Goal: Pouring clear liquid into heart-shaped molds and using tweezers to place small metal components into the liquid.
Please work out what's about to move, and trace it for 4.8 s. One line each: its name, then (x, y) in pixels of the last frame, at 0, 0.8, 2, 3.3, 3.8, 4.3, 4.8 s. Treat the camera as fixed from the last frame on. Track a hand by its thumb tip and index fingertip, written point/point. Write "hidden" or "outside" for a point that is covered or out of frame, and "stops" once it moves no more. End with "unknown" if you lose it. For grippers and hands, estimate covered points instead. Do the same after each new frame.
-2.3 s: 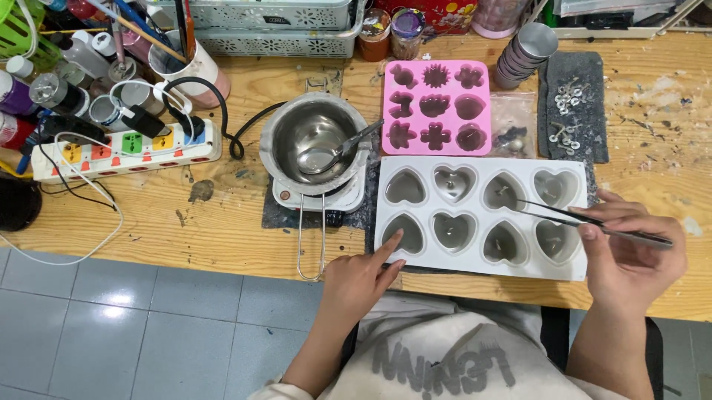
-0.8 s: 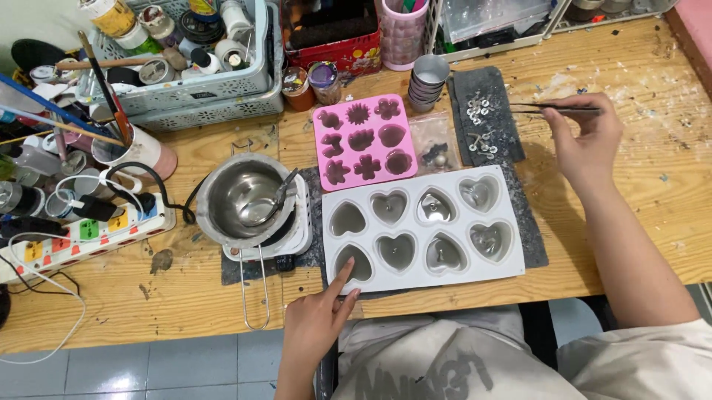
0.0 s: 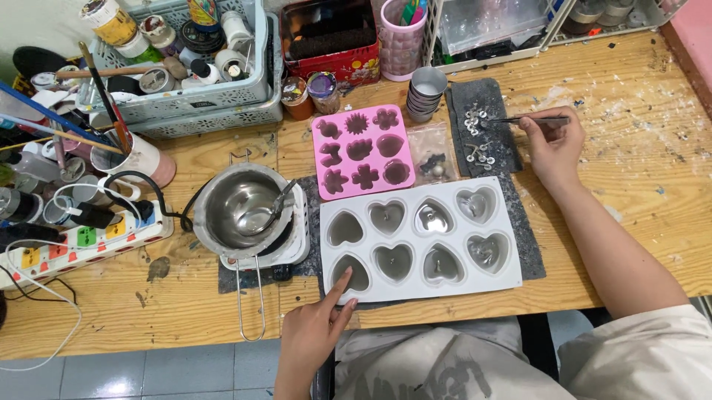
metal tweezers: (530, 120) (509, 171) (506, 179) (527, 204) stops
small metal wick tab: (483, 121) (452, 172) (446, 185) (456, 218) (460, 220) stops
left hand: (356, 304)/(350, 267) (358, 305)/(349, 270) (354, 306)/(343, 273) (454, 228)/(452, 215) (457, 234)/(454, 220) stops
right hand: (524, 120)/(536, 116) (503, 175)/(517, 169) (500, 179)/(517, 178) (526, 206)/(542, 200) stops

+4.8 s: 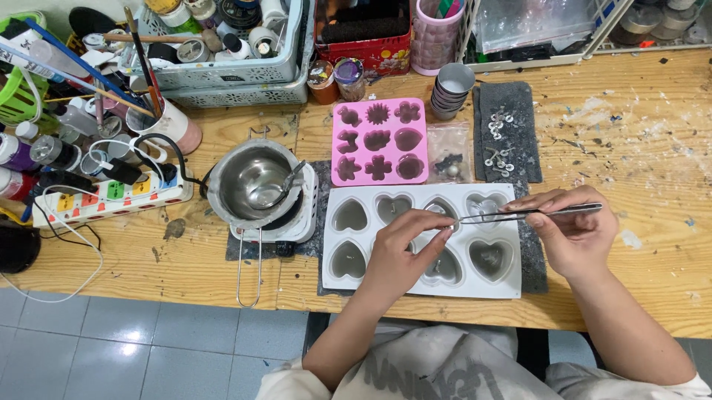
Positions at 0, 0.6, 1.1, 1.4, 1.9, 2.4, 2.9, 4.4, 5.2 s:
metal tweezers: (532, 213) (531, 216) (524, 219) (462, 217) (382, 199) (381, 201) (383, 202) (401, 190) (578, 146)
small metal wick tab: (456, 223) (455, 226) (449, 221) (400, 222) (344, 216) (346, 217) (350, 217) hidden hidden
left hand: (448, 234)/(449, 220) (449, 236)/(450, 221) (429, 248)/(424, 217) (378, 275)/(366, 240) (369, 284)/(350, 243) (371, 284)/(352, 245) (370, 284)/(351, 245) (372, 260)/(332, 216) (376, 256)/(342, 213)
right hand: (533, 216)/(551, 209) (531, 216)/(550, 211) (522, 221)/(538, 217) (464, 222)/(468, 214) (381, 204)/(380, 199) (378, 207)/(378, 201) (380, 209)/(380, 202) (401, 198)/(403, 186) (582, 154)/(593, 150)

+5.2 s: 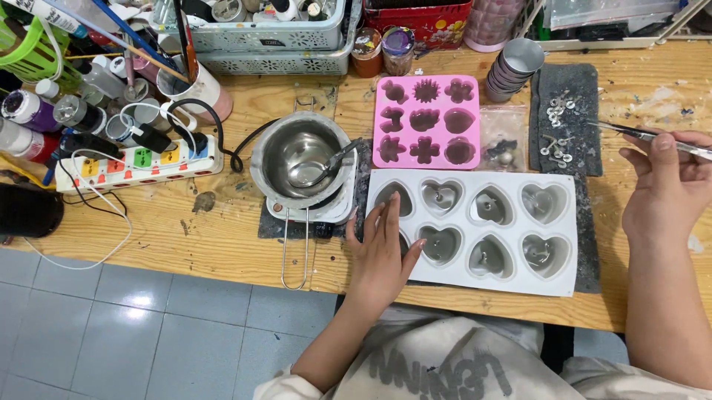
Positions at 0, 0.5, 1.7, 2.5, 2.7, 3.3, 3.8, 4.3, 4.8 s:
metal tweezers: (654, 138) (652, 141) (615, 147) (486, 183) (483, 180) (479, 181) (476, 190) stops
left hand: (422, 243)/(391, 196) (422, 241)/(392, 195) (423, 240)/(392, 195) (423, 242)/(393, 196) (425, 242)/(396, 194) (427, 229)/(417, 198) (428, 219)/(431, 192) (433, 215)/(433, 195) (433, 214)/(433, 198)
right hand: (659, 147)/(672, 144) (655, 148)/(664, 143) (628, 153)/(632, 149) (484, 192)/(492, 177) (477, 191)/(486, 176) (476, 191)/(480, 179) (474, 199)/(477, 187) stops

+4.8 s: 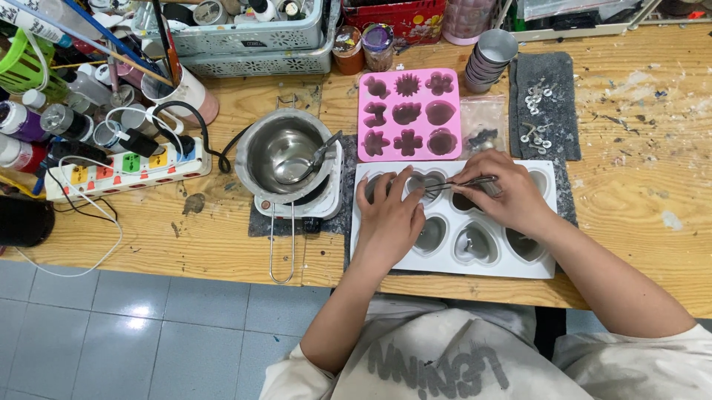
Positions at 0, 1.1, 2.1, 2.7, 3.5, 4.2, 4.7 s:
metal tweezers: (459, 184) (614, 145) (511, 185) (511, 188) (511, 187) (561, 155) (577, 148)
left hand: (420, 209)/(420, 193) (418, 205)/(420, 188) (463, 208)/(470, 189) (462, 208)/(469, 192) (462, 209)/(467, 194) (463, 214)/(468, 202) (463, 214)/(467, 203)
right hand: (457, 191)/(460, 180) (588, 152)/(612, 143) (507, 195)/(511, 181) (508, 195)/(513, 184) (509, 196)/(515, 182) (555, 162)/(567, 149) (568, 152)/(584, 142)

